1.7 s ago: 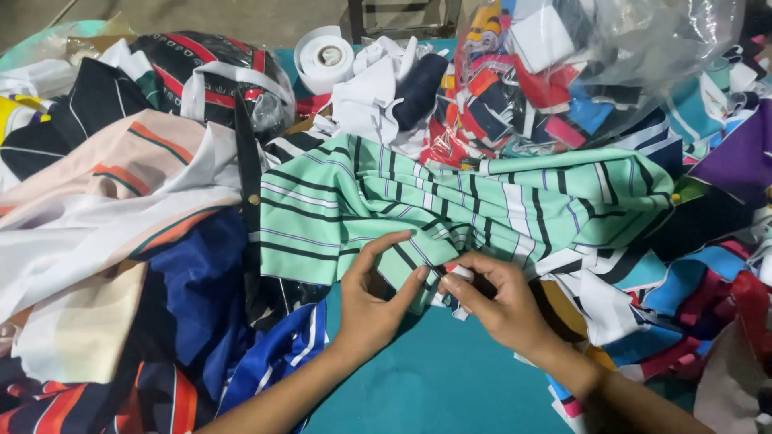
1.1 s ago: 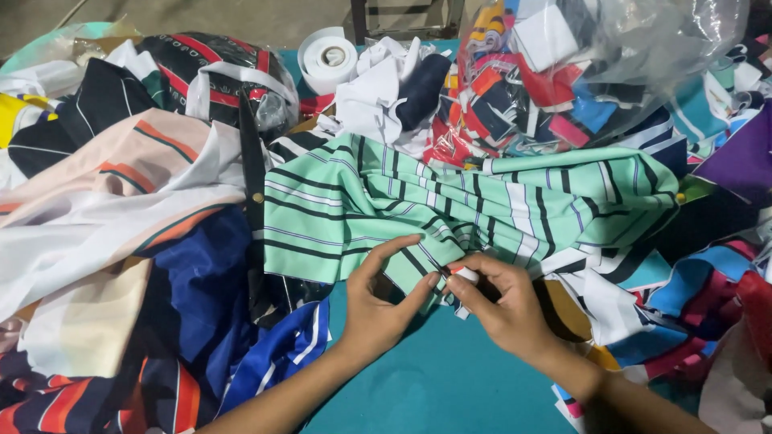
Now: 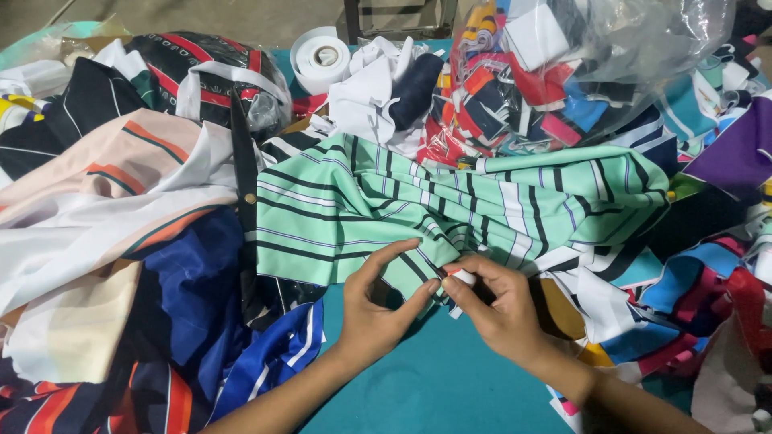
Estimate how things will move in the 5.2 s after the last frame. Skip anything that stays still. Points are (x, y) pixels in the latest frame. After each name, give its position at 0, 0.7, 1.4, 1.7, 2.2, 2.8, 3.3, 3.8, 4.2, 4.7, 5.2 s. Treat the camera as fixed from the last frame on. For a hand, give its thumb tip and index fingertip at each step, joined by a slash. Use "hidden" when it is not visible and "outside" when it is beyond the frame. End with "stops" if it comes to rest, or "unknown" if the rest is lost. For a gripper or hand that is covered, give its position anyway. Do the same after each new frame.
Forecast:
left hand: (434, 285)/(415, 242) (441, 290)/(421, 246) (445, 295)/(427, 249) (446, 296)/(427, 248) (447, 298)/(427, 242) (422, 270)/(406, 238) (431, 281)/(408, 238) (435, 285)/(415, 241) (436, 285)/(420, 239) stops
right hand: (447, 281)/(440, 273) (450, 280)/(444, 272) (453, 281)/(448, 276) (451, 281)/(447, 278) (451, 279)/(448, 281) (449, 280)/(445, 279) (450, 280)/(450, 284) (452, 281)/(454, 291) stops

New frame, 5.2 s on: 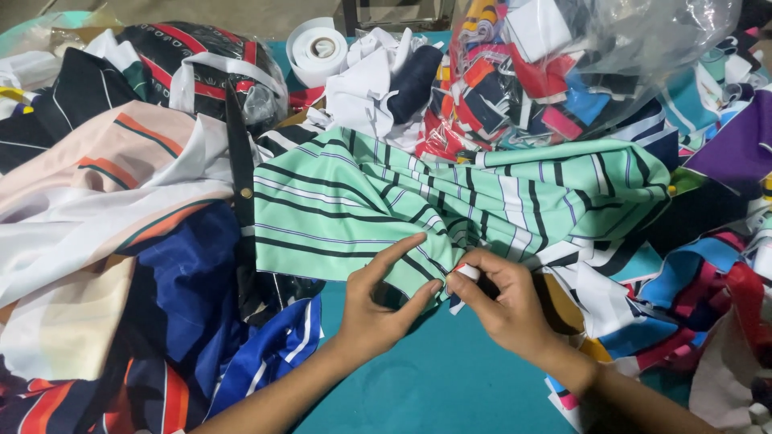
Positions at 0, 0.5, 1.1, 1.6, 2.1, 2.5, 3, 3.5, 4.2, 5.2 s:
small thread snips: (467, 272) (467, 272) (469, 268) (467, 264) (463, 261) (461, 263) (475, 302) (481, 250) (482, 250) (471, 253)
left hand: (438, 286)/(420, 236) (439, 289)/(422, 236) (443, 288)/(426, 234) (438, 280)/(418, 215) (436, 279)/(409, 206) (421, 266)/(405, 214) (388, 241)/(376, 204) (408, 250)/(388, 201) (429, 259)/(394, 197) (415, 248)/(427, 239)
right hand: (453, 277)/(456, 288) (451, 277)/(456, 288) (453, 271)/(461, 284) (450, 270)/(458, 276) (447, 270)/(456, 260) (446, 271)/(452, 267) (466, 320)/(448, 324) (455, 255)/(433, 232) (461, 249)/(437, 247) (458, 256)/(439, 248)

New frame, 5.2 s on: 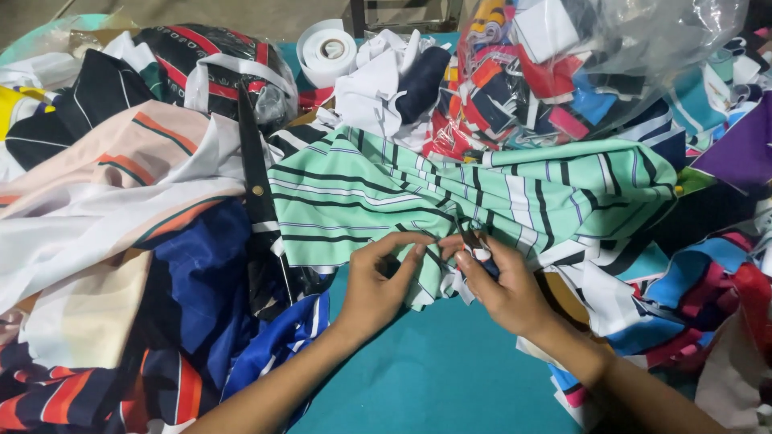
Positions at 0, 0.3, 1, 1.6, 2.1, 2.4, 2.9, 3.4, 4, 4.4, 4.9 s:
small thread snips: (478, 252) (476, 253) (485, 257) (477, 265) (467, 261) (460, 263) stops
left hand: (422, 247)/(434, 237) (431, 257)/(434, 241) (425, 245)/(419, 212) (441, 262)/(432, 210) (428, 259)/(428, 233) (424, 253)/(420, 221) (435, 266)/(431, 233) (438, 269)/(432, 230) (438, 273)/(426, 226) (444, 277)/(428, 226) (445, 280)/(430, 226)
right hand: (465, 255)/(446, 247) (460, 256)/(440, 247) (464, 252)/(445, 243) (450, 269)/(450, 274) (466, 261)/(443, 259) (460, 261)/(432, 259) (458, 265)/(435, 250) (456, 267)/(437, 247) (456, 267)/(443, 283) (456, 268)/(448, 291) (457, 269)/(448, 289)

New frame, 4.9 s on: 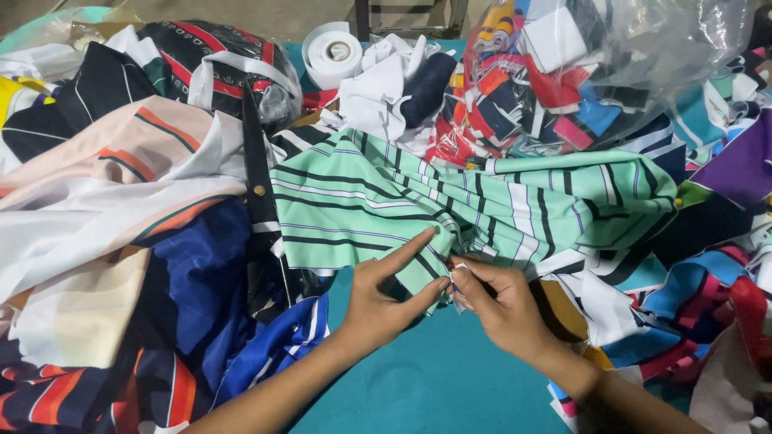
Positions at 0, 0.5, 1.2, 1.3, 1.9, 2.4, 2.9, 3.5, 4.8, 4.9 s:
left hand: (445, 284)/(432, 229) (447, 285)/(434, 228) (441, 277)/(431, 223) (438, 277)/(429, 224) (448, 289)/(439, 231) (448, 290)/(440, 228) (431, 270)/(423, 226) (434, 271)/(421, 220) stops
right hand: (458, 273)/(448, 293) (456, 272)/(449, 295) (461, 267)/(452, 297) (461, 267)/(450, 295) (462, 270)/(440, 257) (462, 270)/(437, 267) (463, 265)/(438, 273) (464, 267)/(440, 275) (460, 269)/(440, 278) (462, 269)/(439, 267)

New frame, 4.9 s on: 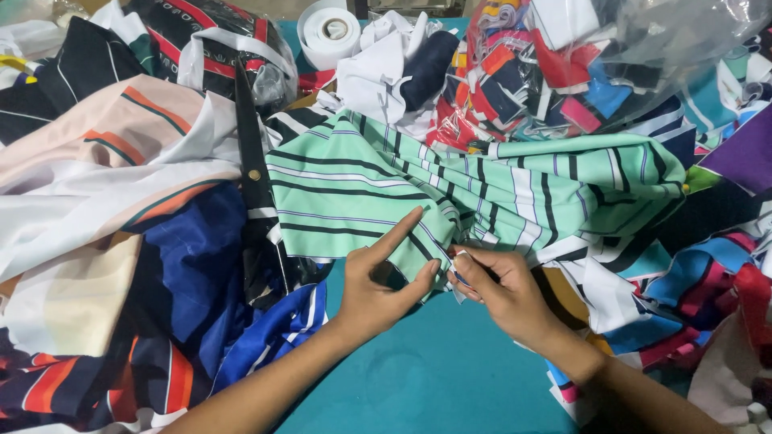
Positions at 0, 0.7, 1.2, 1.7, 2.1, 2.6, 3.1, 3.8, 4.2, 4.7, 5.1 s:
small thread snips: (458, 272) (456, 267) (456, 266) (456, 266) (456, 265) (457, 265) (457, 266) (458, 266) (458, 266) (454, 264) (466, 250)
left hand: (435, 265)/(421, 211) (439, 270)/(423, 215) (439, 272)/(423, 219) (444, 272)/(428, 215) (444, 274)/(429, 218) (451, 274)/(435, 214) (450, 277)/(434, 218) (452, 280)/(438, 215) (451, 285)/(439, 220) (422, 246)/(410, 198) (413, 233)/(402, 196)
right hand: (463, 259)/(439, 256) (460, 259)/(437, 246) (459, 259)/(436, 244) (459, 259)/(435, 249) (459, 258)/(438, 267) (459, 255)/(439, 271) (461, 260)/(441, 250) (462, 258)/(444, 276) (458, 257)/(445, 279) (454, 249)/(441, 280) (472, 246)/(463, 224)

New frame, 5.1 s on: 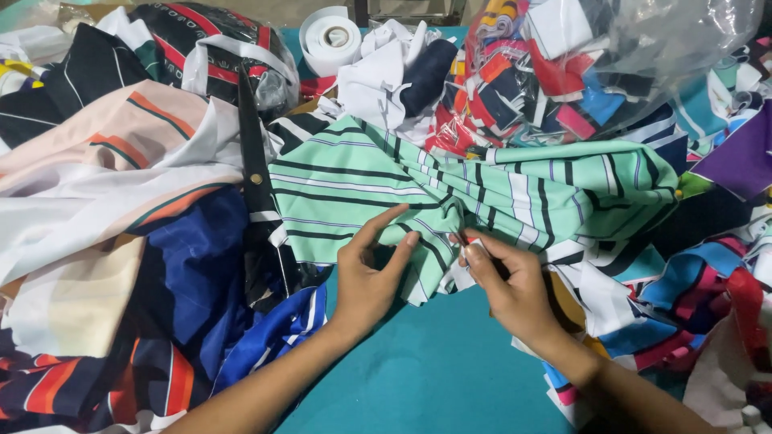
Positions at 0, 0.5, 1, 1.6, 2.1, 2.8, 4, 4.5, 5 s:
small thread snips: (466, 254) (468, 273) (465, 266) (454, 274) stops
left hand: (413, 238)/(403, 201) (414, 247)/(400, 211) (417, 248)/(401, 203) (424, 259)/(405, 200) (426, 258)/(405, 199) (427, 260)/(408, 200) (430, 266)/(415, 203) stops
right hand: (471, 251)/(462, 229) (473, 257)/(441, 269) (475, 250)/(447, 267) (453, 266)/(432, 262) (456, 257)/(452, 285) (456, 257)/(450, 283) (458, 263)/(443, 273) stops

